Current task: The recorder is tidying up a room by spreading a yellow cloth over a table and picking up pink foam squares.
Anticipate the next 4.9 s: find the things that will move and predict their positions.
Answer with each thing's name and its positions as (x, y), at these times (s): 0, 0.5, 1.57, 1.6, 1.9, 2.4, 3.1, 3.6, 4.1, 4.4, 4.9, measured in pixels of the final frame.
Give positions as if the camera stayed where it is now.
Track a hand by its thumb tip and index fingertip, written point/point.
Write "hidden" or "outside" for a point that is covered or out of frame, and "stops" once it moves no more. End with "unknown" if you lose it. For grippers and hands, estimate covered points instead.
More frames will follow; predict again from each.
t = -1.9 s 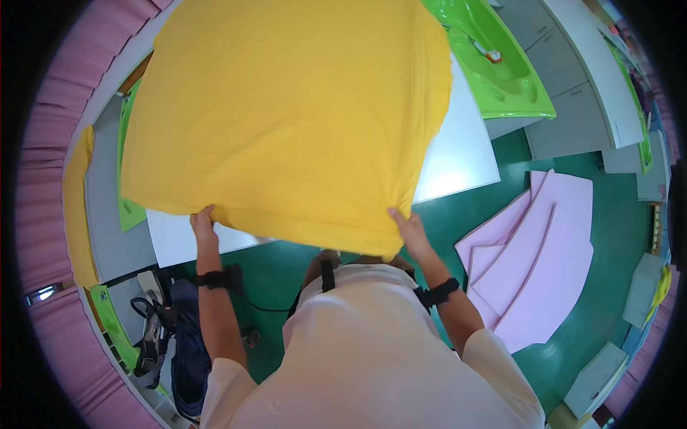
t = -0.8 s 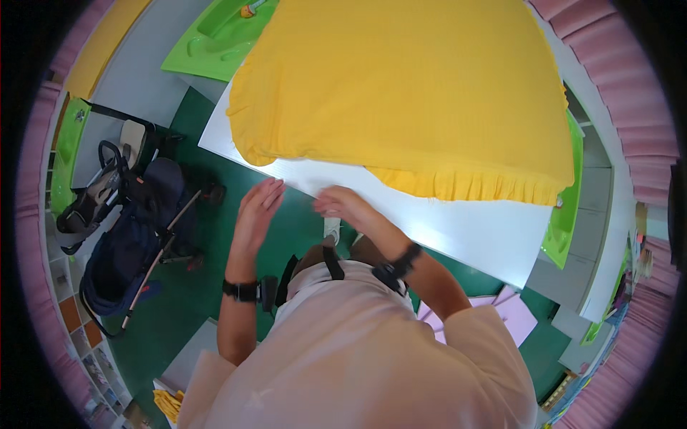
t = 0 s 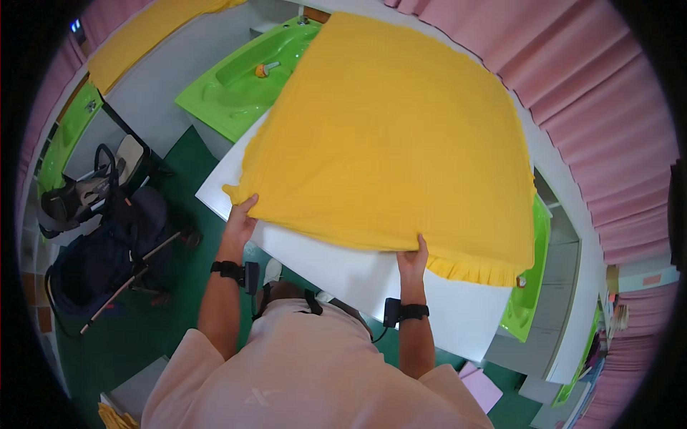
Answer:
foam mat with yellow cloth cover: (392, 139) (348, 148) (386, 158) (386, 157) (385, 169) (390, 184) (399, 198) (389, 188) (404, 188) (411, 201) (393, 191)
left hand: (253, 191)/(251, 181) (210, 174)/(211, 170) (310, 243)/(315, 257) (314, 243)/(321, 257) (307, 235)/(310, 236) (295, 241)/(296, 242) (280, 243)/(263, 252) (270, 235)/(269, 236) (265, 181)/(264, 180) (280, 133)/(282, 134) (256, 258)/(259, 265)
right hand: (422, 231)/(413, 224) (351, 248)/(353, 241) (421, 269)/(419, 262) (417, 270)/(418, 261) (380, 274)/(376, 270) (455, 312)/(450, 309) (436, 317)/(432, 315) (471, 301)/(480, 313) (435, 332)/(435, 333) (375, 327)/(374, 321) (282, 248)/(273, 243)

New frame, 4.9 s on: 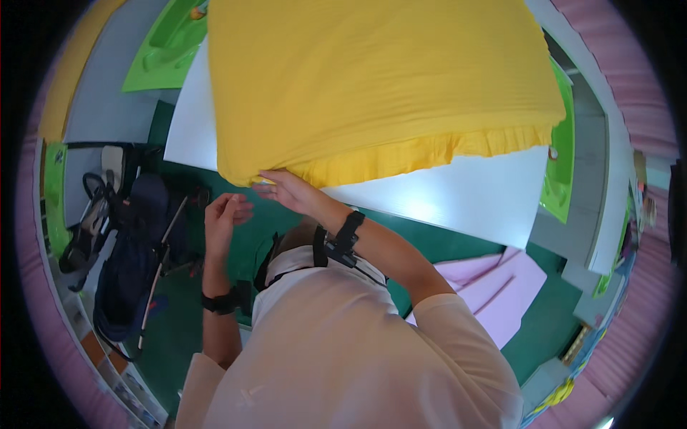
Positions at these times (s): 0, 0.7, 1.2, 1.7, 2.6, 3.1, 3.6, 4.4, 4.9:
foam mat with yellow cloth cover: (370, 59) (351, 30) (329, 34) (326, 33) (328, 33) (316, 42) (339, 43) (420, 57) (447, 71)
left hand: (235, 192)/(243, 197) (228, 137)/(230, 125) (205, 150)/(185, 145) (192, 128)/(200, 123) (263, 139)/(274, 141) (211, 130)/(216, 123) (274, 151)/(279, 159) (301, 133)/(300, 127) (383, 139)/(388, 144)
right hand: (263, 168)/(254, 166) (434, 132)/(417, 130) (374, 119)/(371, 107) (372, 123)/(371, 106) (438, 115)/(426, 112) (374, 131)/(374, 121) (481, 154)/(468, 156) (483, 162)/(475, 154) (484, 164)/(477, 154)

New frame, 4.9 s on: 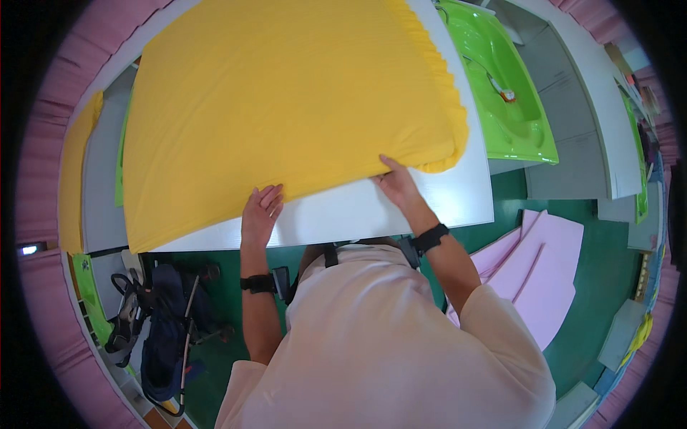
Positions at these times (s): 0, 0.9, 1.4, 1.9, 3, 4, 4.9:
foam mat with yellow cloth cover: (284, 97) (289, 98) (293, 106) (308, 106) (314, 105) (306, 75) (323, 68)
left hand: (257, 186)/(271, 186) (273, 199)/(283, 206) (268, 216)/(273, 221) (267, 226)/(259, 228) (382, 240)/(386, 231) (351, 241)/(339, 239) (384, 214)/(374, 201)
right hand: (382, 154)/(377, 148) (433, 163)/(433, 159) (429, 221)/(427, 216) (440, 160)/(438, 159) (419, 73)/(414, 74) (404, 34)/(404, 35) (442, 120)/(446, 108)

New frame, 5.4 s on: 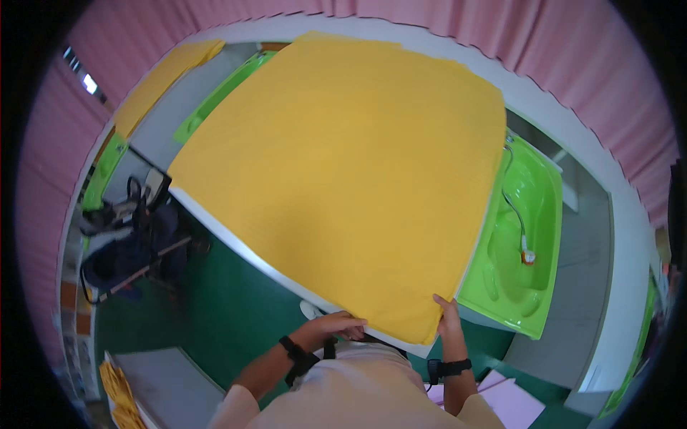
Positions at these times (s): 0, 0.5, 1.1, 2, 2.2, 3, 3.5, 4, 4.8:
foam mat with yellow cloth cover: (354, 172) (351, 174) (349, 169) (335, 156) (330, 161) (377, 164) stops
left hand: (360, 313)/(364, 318) (250, 252)/(246, 251) (257, 243)/(256, 238) (182, 182)/(178, 182) (176, 180)/(180, 175) (200, 180)/(196, 168) (284, 261)/(295, 238) (389, 345)/(413, 335) (453, 401)/(456, 393)
right hand: (434, 295)/(435, 285) (439, 331)/(451, 329) (454, 340)/(449, 337) (407, 316)/(411, 315) (404, 323)/(408, 323) (347, 285)/(371, 286) (315, 344)/(335, 340) outside outside

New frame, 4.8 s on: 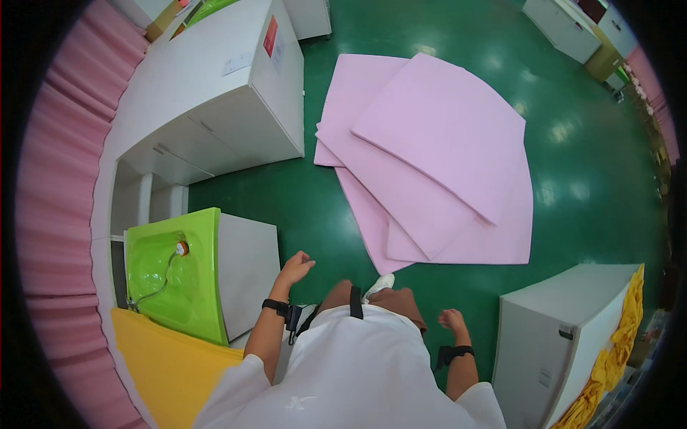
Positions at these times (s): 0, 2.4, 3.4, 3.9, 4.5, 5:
pink foam square: (451, 129) (436, 80) (243, 35) (246, 37) (267, 62) (234, 64)
left hand: (313, 259)/(306, 257) (263, 81)/(251, 64) (156, 30)/(176, 25) outside outside outside
right hand: (443, 307)/(441, 309) (436, 79)/(439, 74) (187, 38)/(184, 35) (223, 35)/(223, 29) (326, 139)/(325, 158) (334, 196)/(337, 217)

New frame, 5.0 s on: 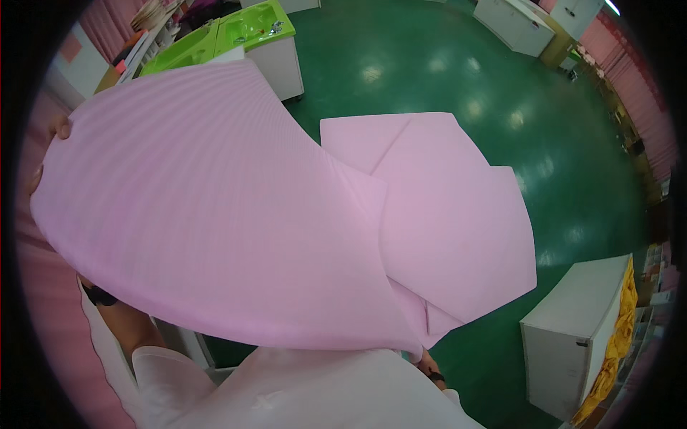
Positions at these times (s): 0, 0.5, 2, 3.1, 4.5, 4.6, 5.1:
pink foam square: (242, 220) (268, 214) (200, 193) (147, 227) (170, 233) stops
left hand: (54, 120)/(94, 78) (68, 81)/(114, 47) (177, 299)/(195, 300) (155, 327)/(160, 328) (224, 382)/(230, 375) (223, 382)/(229, 375) (216, 385)/(224, 379)
right hand: (414, 343)/(414, 353) (479, 305)/(474, 298) (316, 268)/(308, 248) (342, 224)/(359, 212) (305, 361)/(315, 368) (303, 366)/(314, 372) (299, 373)/(310, 378)

